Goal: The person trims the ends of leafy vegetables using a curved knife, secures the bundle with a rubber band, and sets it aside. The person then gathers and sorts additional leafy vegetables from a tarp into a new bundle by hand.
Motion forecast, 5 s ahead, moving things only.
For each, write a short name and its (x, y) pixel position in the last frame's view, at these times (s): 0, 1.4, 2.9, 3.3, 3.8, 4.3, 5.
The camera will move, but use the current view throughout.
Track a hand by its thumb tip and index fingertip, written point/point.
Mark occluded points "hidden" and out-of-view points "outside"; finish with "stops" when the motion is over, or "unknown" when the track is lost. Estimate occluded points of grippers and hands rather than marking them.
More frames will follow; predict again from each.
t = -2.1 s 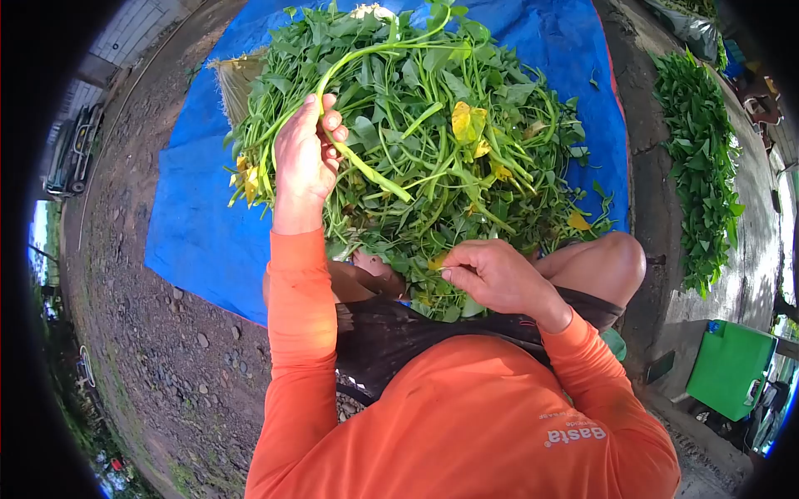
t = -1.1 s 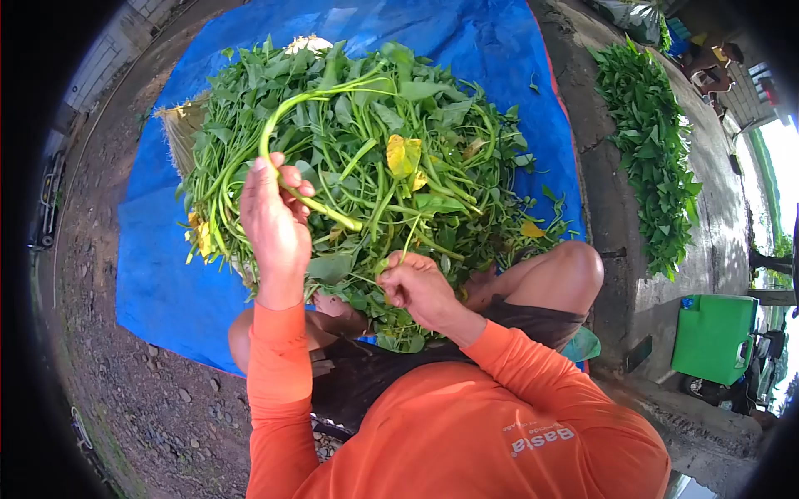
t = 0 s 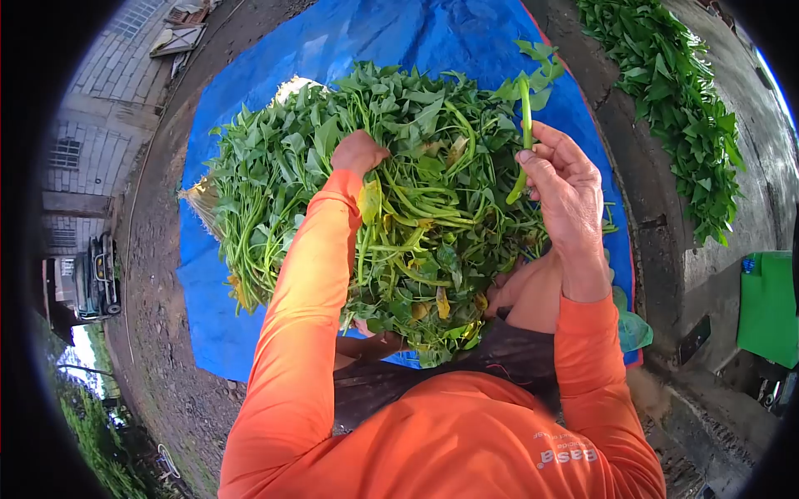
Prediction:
bunch of leafy green stems: (526, 115) (325, 251) (275, 276) (288, 276) (311, 274) (313, 265) (308, 265)
left hand: (383, 156)/(370, 155) (333, 264)/(343, 270) (297, 276)/(308, 287) (306, 274)/(317, 286) (336, 272)/(348, 277) (337, 274)/(347, 277) (326, 276)/(343, 281)
right hand: (524, 155)/(525, 127) (360, 288)/(347, 273) (388, 246)/(395, 233) (399, 244)/(409, 228) (373, 302)/(367, 288) (354, 293)/(355, 285) (354, 299)/(354, 283)

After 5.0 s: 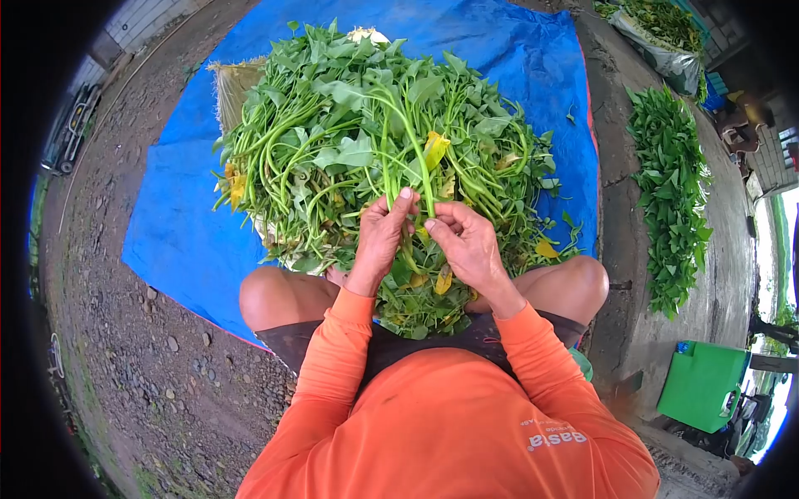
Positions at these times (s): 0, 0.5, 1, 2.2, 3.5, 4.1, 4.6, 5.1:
bunch of leafy green stems: (393, 175) (397, 176) (323, 177) (331, 168) (406, 175) (390, 174) (326, 169) (330, 167)
left hand: (408, 192)/(414, 207) (412, 196)/(421, 214) (336, 173)/(346, 194) (352, 172)/(359, 195) (420, 196)/(433, 207) (412, 195)/(419, 206) (344, 175)/(352, 187) (351, 179)/(357, 192)
right hand: (429, 225)/(429, 212) (418, 241)/(416, 235) (416, 280)/(416, 279) (508, 217)/(492, 211) (431, 238)/(422, 226) (425, 204)/(424, 198) (449, 187)/(459, 191) (477, 166)/(482, 165)

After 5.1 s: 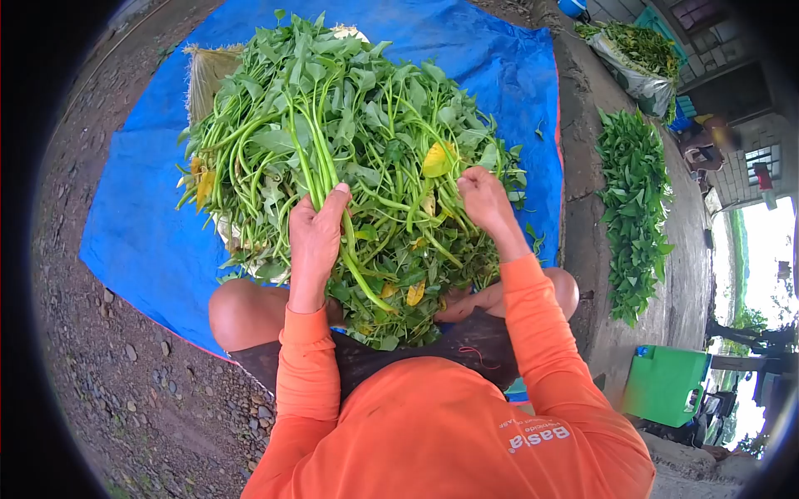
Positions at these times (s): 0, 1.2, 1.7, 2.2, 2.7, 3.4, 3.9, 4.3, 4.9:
bunch of leafy green stems: (320, 172) (370, 182) (369, 187) (350, 188) (283, 184) (308, 178) (330, 178) (364, 183) (312, 177)
left hand: (343, 187)/(346, 201) (377, 194)/(387, 193) (381, 203)/(381, 200) (367, 198)/(374, 214) (305, 180)/(311, 194) (333, 185)/(337, 190) (364, 198)/(358, 199) (387, 196)/(391, 201) (331, 177)/(333, 186)
right hand: (461, 180)/(465, 179) (388, 200)/(377, 187) (394, 233)/(391, 226) (393, 245)/(395, 241) (393, 203)/(392, 203) (522, 158)/(504, 147) (485, 224)/(478, 203) (413, 258)/(404, 235) (451, 264)/(449, 262)

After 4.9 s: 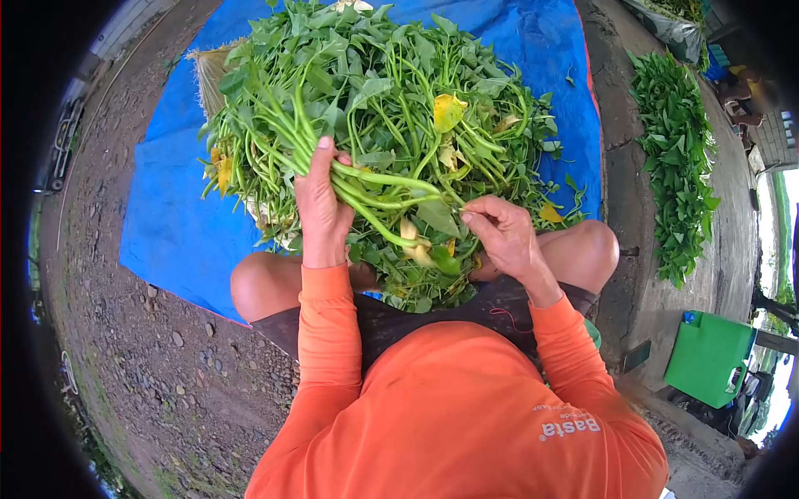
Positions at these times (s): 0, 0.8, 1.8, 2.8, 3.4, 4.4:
bunch of leafy green stems: (306, 143) (329, 139) (351, 137) (221, 154) (225, 143) (339, 130)
left hand: (324, 140)/(330, 148) (337, 146)/(350, 155) (358, 149)/(366, 162) (240, 135)/(243, 139) (247, 136)/(251, 139) (371, 147)/(375, 140)
right hand: (468, 216)/(466, 215) (426, 187)/(415, 188) (411, 197)/(408, 184) (401, 194)/(398, 184) (458, 184)/(451, 163) (421, 214)/(414, 196)

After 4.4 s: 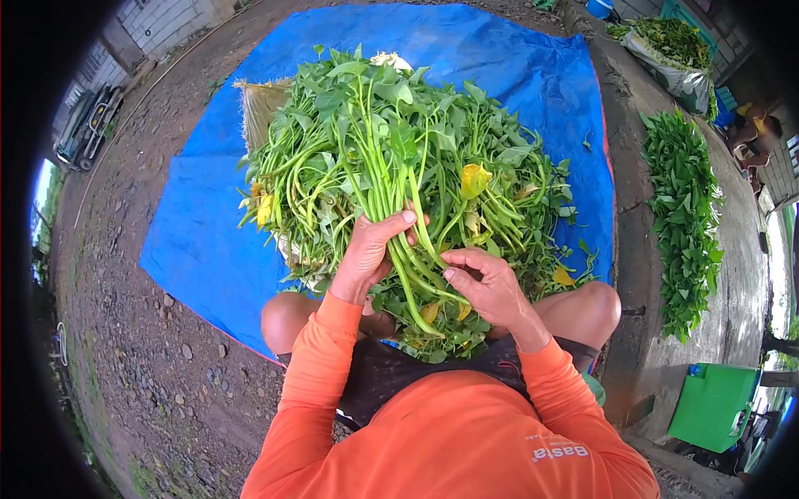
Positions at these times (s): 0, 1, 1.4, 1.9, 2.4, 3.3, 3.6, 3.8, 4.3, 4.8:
bunch of leafy green stems: (385, 193) (389, 200) (398, 207) (369, 200) (383, 198) (454, 243) (477, 184) (440, 175) (361, 202) (330, 207)
left hand: (411, 213)/(414, 205) (423, 216)/(417, 220) (423, 219)/(424, 225) (393, 201)/(397, 202) (410, 210)/(409, 206) (449, 296)/(455, 271) (418, 222)/(388, 176) (445, 228)/(416, 192) (372, 209)/(378, 226) (348, 205)/(351, 224)
right hand: (448, 273)/(443, 257) (490, 215)/(481, 199) (440, 243)/(439, 236) (476, 308)/(474, 302) (468, 290)/(467, 291) (474, 241)/(463, 230) (468, 185)/(466, 181) (424, 177)/(425, 174) (396, 290)/(408, 244) (448, 202)/(443, 201)

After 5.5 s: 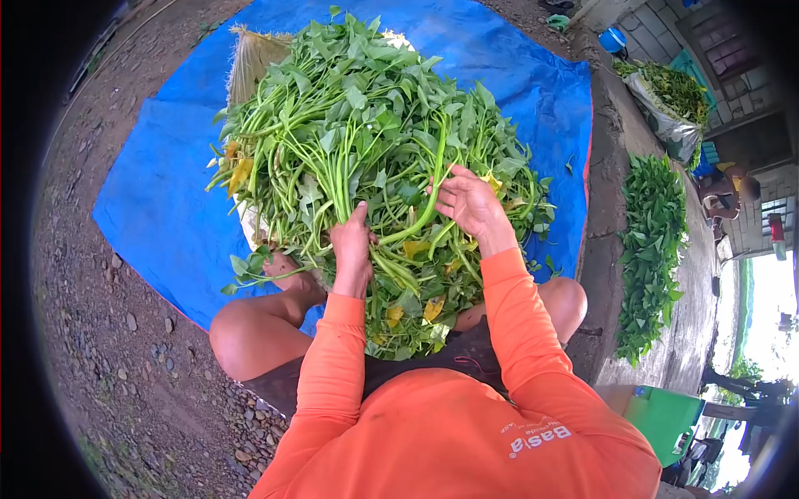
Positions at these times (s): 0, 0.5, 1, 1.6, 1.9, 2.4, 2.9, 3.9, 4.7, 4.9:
bunch of leafy green stems: (343, 200) (341, 197) (358, 195) (343, 205) (341, 202) (178, 217) (134, 255) (362, 188) (385, 215) (385, 215)
left hand: (362, 203)/(362, 223) (361, 204)/(363, 223) (369, 204)/(387, 221) (368, 205)/(368, 214) (371, 204)/(369, 211) (181, 178)/(181, 191) (136, 229)/(138, 238) (395, 200)/(390, 206) (409, 229)/(410, 233) (407, 231)/(409, 234)
right hand: (447, 176)/(441, 169) (452, 175)/(447, 166) (387, 222)/(392, 210) (417, 261)/(414, 253) (424, 287)/(423, 282) (333, 302)/(326, 297) (296, 283)/(292, 279) (500, 176)/(504, 172) (413, 260)/(422, 256) (413, 262)/(419, 262)

